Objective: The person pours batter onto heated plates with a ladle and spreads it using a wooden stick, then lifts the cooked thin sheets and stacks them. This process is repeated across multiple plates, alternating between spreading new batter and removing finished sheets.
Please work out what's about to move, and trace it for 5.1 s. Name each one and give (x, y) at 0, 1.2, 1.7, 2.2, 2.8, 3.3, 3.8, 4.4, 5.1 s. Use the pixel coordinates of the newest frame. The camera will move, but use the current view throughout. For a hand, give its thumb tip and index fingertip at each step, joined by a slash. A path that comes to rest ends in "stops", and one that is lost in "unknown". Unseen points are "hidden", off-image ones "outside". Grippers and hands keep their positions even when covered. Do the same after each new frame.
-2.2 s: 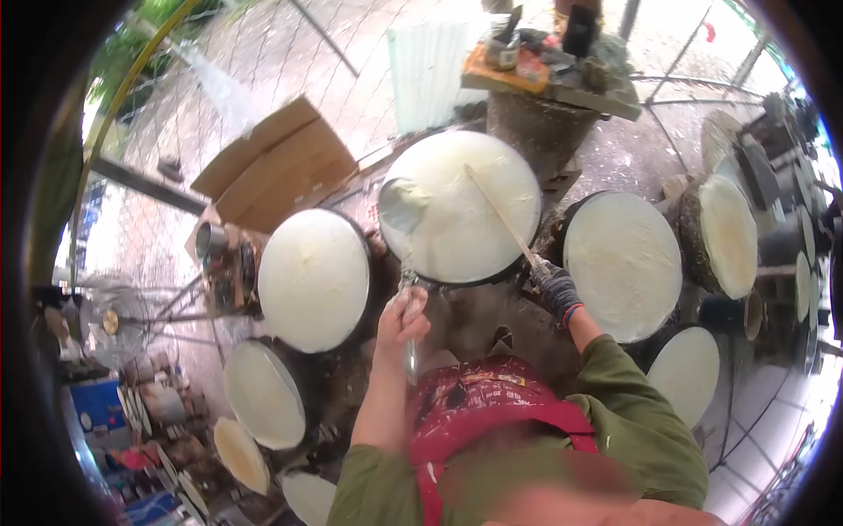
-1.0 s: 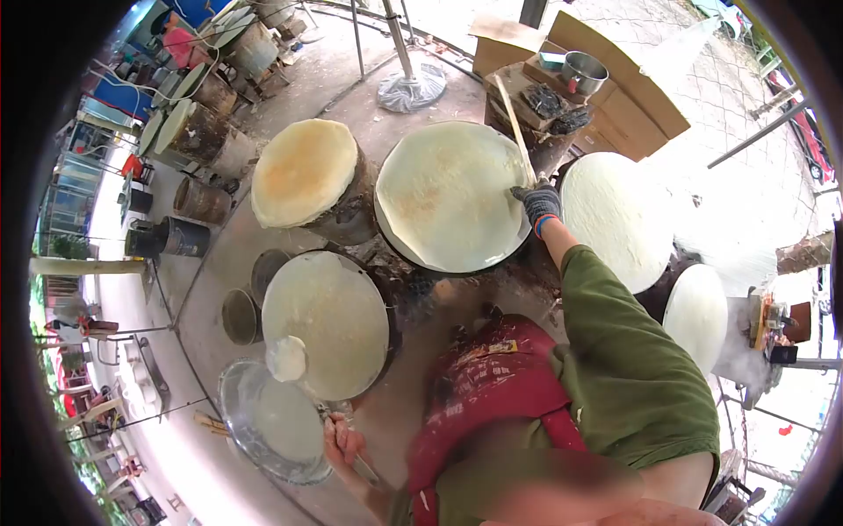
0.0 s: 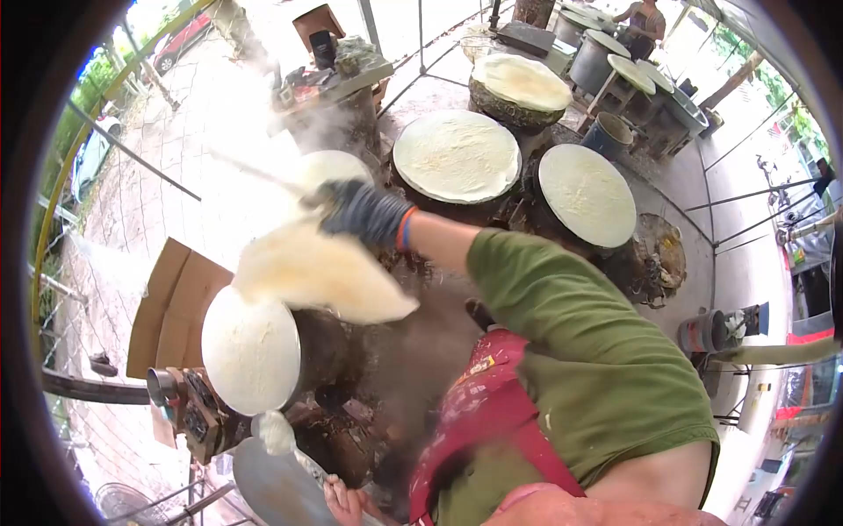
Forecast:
metal ladle: (306, 463) (324, 194) (297, 203) (298, 201) (330, 187) (399, 191) (423, 317) outside (548, 511)
flat wooden spreading stick: (263, 176) (392, 176) (375, 164) (380, 123) (509, 85) (578, 77) (514, 96) outside (554, 514)
thin round cooked sheet: (323, 274) (446, 124) (437, 130) (436, 108) (490, 33) (511, 81) stops
thin round cooked sheet: (457, 156) hidden hidden hidden (521, 94) hidden hidden hidden hidden
left hand: (341, 490)/(343, 482) (328, 221)/(343, 217) (296, 227)/(309, 225) (296, 222)/(311, 221) (336, 205)/(348, 202) (408, 212)/(424, 209) (454, 334)/(460, 320) outside (557, 508)/(558, 501)
right hand: (321, 230)/(307, 207) (448, 176)/(444, 161) (425, 177)/(423, 151) (448, 120)/(438, 111) outside (559, 96)/(568, 102) (524, 126)/(521, 120) (517, 501)/(506, 500) (571, 497)/(569, 498)

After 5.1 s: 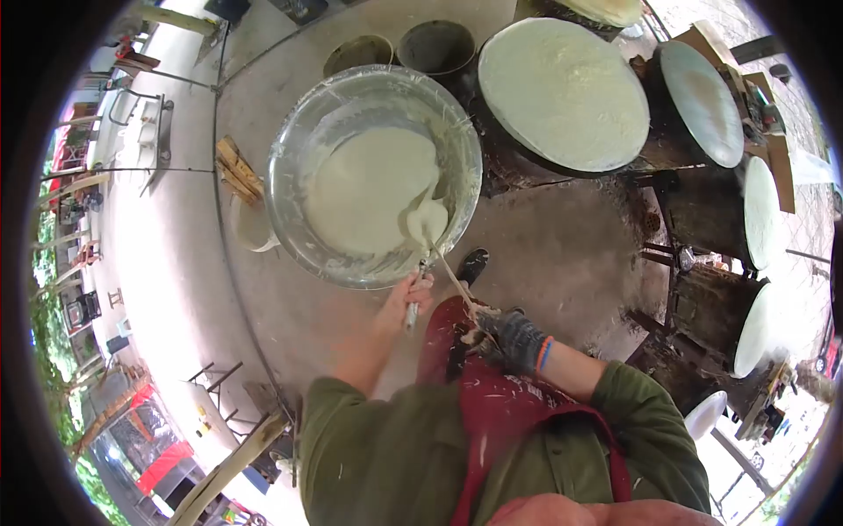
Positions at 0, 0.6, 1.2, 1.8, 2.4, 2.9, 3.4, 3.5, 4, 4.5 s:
metal ladle: (424, 256) (248, 371) (532, 147) (774, 126) (725, 70) (676, 46) (682, 59) (681, 67) (706, 78) (699, 90)
flat wooden spreading stick: (457, 283) (562, 395) (686, 231) (751, 189) (739, 115) (751, 120) (724, 92) (718, 88) (727, 90) (712, 82)
left hand: (416, 269)/(429, 282) (264, 410)/(300, 397) (506, 180)/(533, 207) (771, 125)/(773, 141) (728, 92)/(721, 84) (687, 76)/(680, 79) (695, 92)/(692, 98) (693, 97)/(691, 104) (720, 110)/(720, 118) (712, 118)/(711, 126)
right hand: (472, 332)/(470, 325) (613, 482)/(596, 433) (668, 312)/(675, 286) (747, 240)/(747, 236) (739, 145)/(733, 145) (755, 146)/(750, 148) (735, 134)/(730, 134) (736, 133)/(733, 128) (743, 126)/(739, 120) (739, 118)/(731, 117)

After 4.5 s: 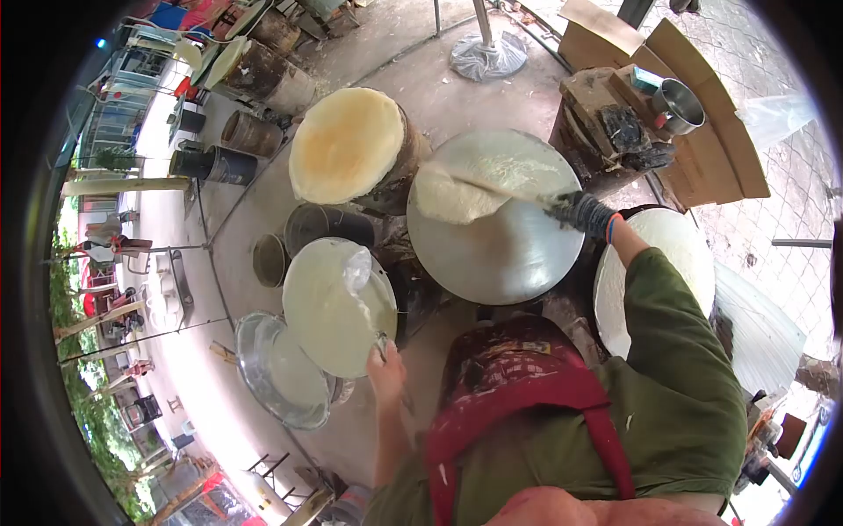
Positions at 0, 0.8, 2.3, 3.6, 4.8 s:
metal ladle: (369, 318) (402, 269) (370, 355) (438, 341) (475, 284)
flat wooden spreading stick: (490, 187) (478, 211) (514, 251) (560, 265) (514, 281)
left hand: (390, 342)/(393, 349) (404, 295)/(394, 298) (386, 390)/(390, 395) (448, 372)/(451, 376) (452, 297)/(467, 311)
right hand: (549, 212)/(545, 210) (546, 223)/(540, 217) (523, 314)/(527, 310) (570, 310)/(563, 311) (526, 334)/(524, 328)

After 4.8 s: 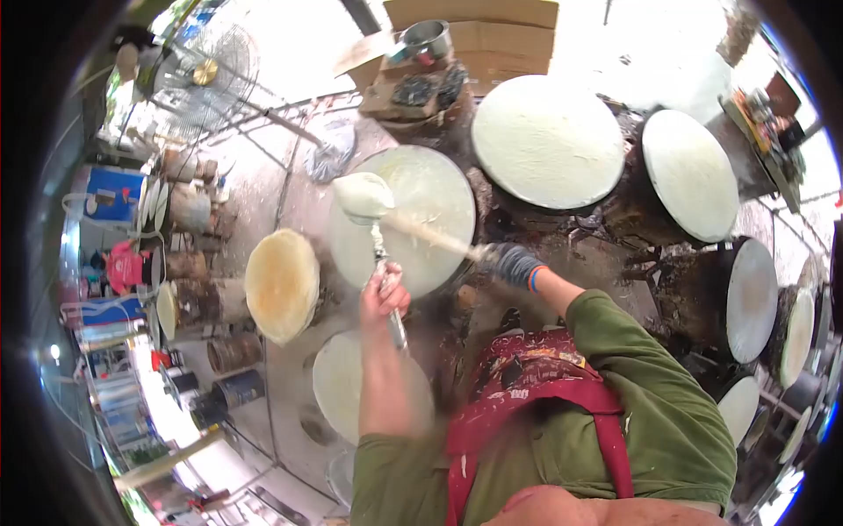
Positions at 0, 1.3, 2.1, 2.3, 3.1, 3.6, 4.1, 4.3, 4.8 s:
metal ladle: (378, 247) (778, 290) (757, 238) (756, 243) (740, 260) (752, 257) (745, 290) (732, 320) (735, 238)
flat wooden spreading stick: (432, 237) (767, 348) (770, 304) (775, 325) (769, 295) (760, 302) (754, 317) (762, 352) (741, 302)
left hand: (376, 271)/(391, 269) (771, 305)/(767, 297) (749, 252)/(747, 254) (748, 262)/(746, 263) (734, 283)/(732, 286) (747, 277)/(743, 276) (739, 306)/(735, 298) (723, 333)/(721, 324) (726, 262)/(721, 264)
right hand: (482, 259)/(481, 260) (750, 368)/(750, 368) (760, 337)/(753, 336) (764, 352)/(761, 349) (766, 338)/(764, 335) (764, 345)/(760, 342) (756, 360)/(753, 355) (754, 384)/(752, 373) (717, 321)/(711, 324)

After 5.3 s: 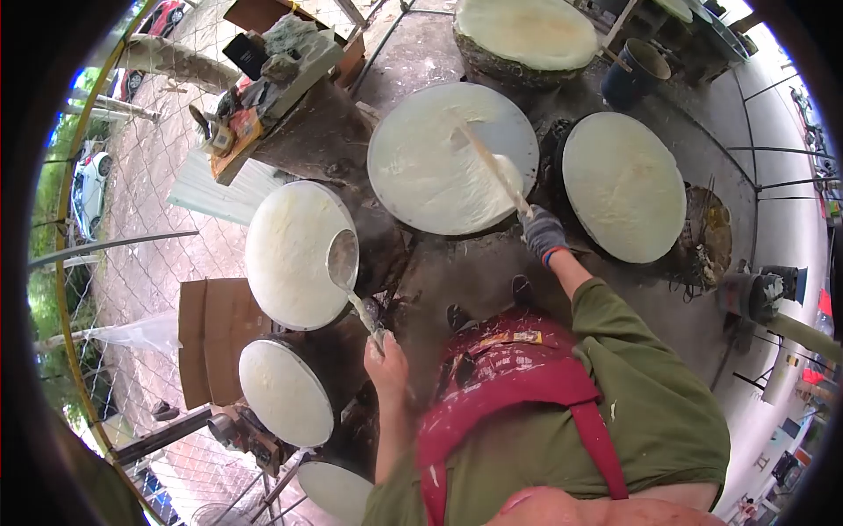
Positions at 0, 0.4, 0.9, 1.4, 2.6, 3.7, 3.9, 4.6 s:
metal ladle: (360, 309) (399, 298) (416, 297) (428, 270) (441, 190) (352, 497) outside outside
flat wooden spreading stick: (495, 168) (510, 150) (473, 95) (522, 151) (514, 172) (392, 335) (380, 344) (413, 503)
left hand: (391, 335)/(392, 338) (432, 324)/(437, 330) (449, 318)/(456, 323) (457, 296)/(463, 303) (453, 195)/(459, 200) (368, 506)/(376, 501) outside outside
right hand: (517, 214)/(523, 217) (549, 185)/(550, 188) (529, 120)/(531, 115) (544, 206)/(544, 218) (527, 215)/(523, 219) (460, 342)/(455, 323) (443, 356)/(438, 338) (405, 474)/(397, 470)

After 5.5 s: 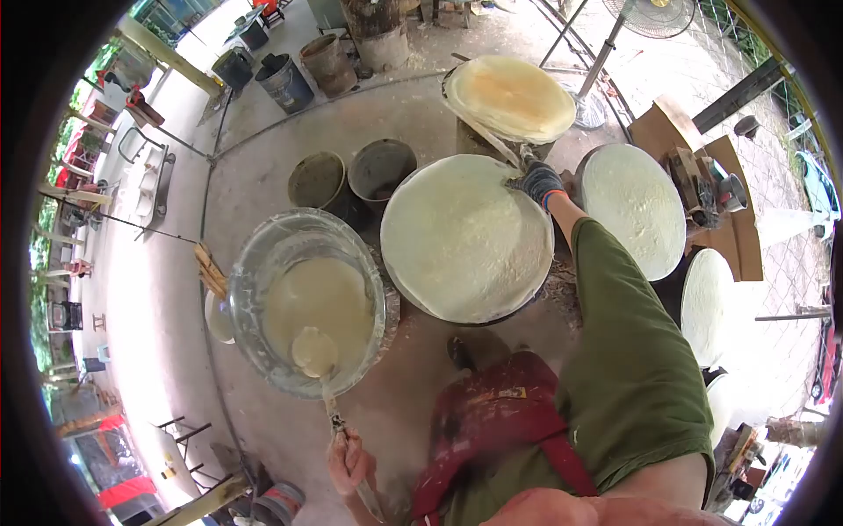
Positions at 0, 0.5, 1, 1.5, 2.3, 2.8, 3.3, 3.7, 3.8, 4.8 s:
metal ladle: (331, 405) (365, 387) (417, 362) (419, 356) (317, 341) (312, 332) (333, 315) (340, 378) (337, 398) (275, 287)
flat wooden spreading stick: (483, 134) (436, 94) outside (472, 125) (345, 300) (328, 339) (351, 340) (350, 400) (360, 415) (480, 271)
thin round cooked sheet: (466, 238) (469, 223) (551, 61) (511, 92) (507, 101) stops
left hand: (332, 439)/(348, 435) (372, 417)/(385, 409) (424, 396)/(440, 378) (435, 397)/(451, 376) (319, 356)/(318, 363) (313, 341)/(314, 354) (329, 332)/(327, 334) (338, 387)/(345, 393) (334, 404)/(342, 408) (268, 289)/(286, 294)
right hand: (509, 178)/(524, 148) (516, 159)/(507, 145) outside (531, 118)/(522, 111) (390, 324)/(390, 329) (354, 366)/(357, 372) (362, 362)/(360, 370) (369, 421)/(367, 426) (397, 464)/(393, 451) (514, 367)/(512, 354)

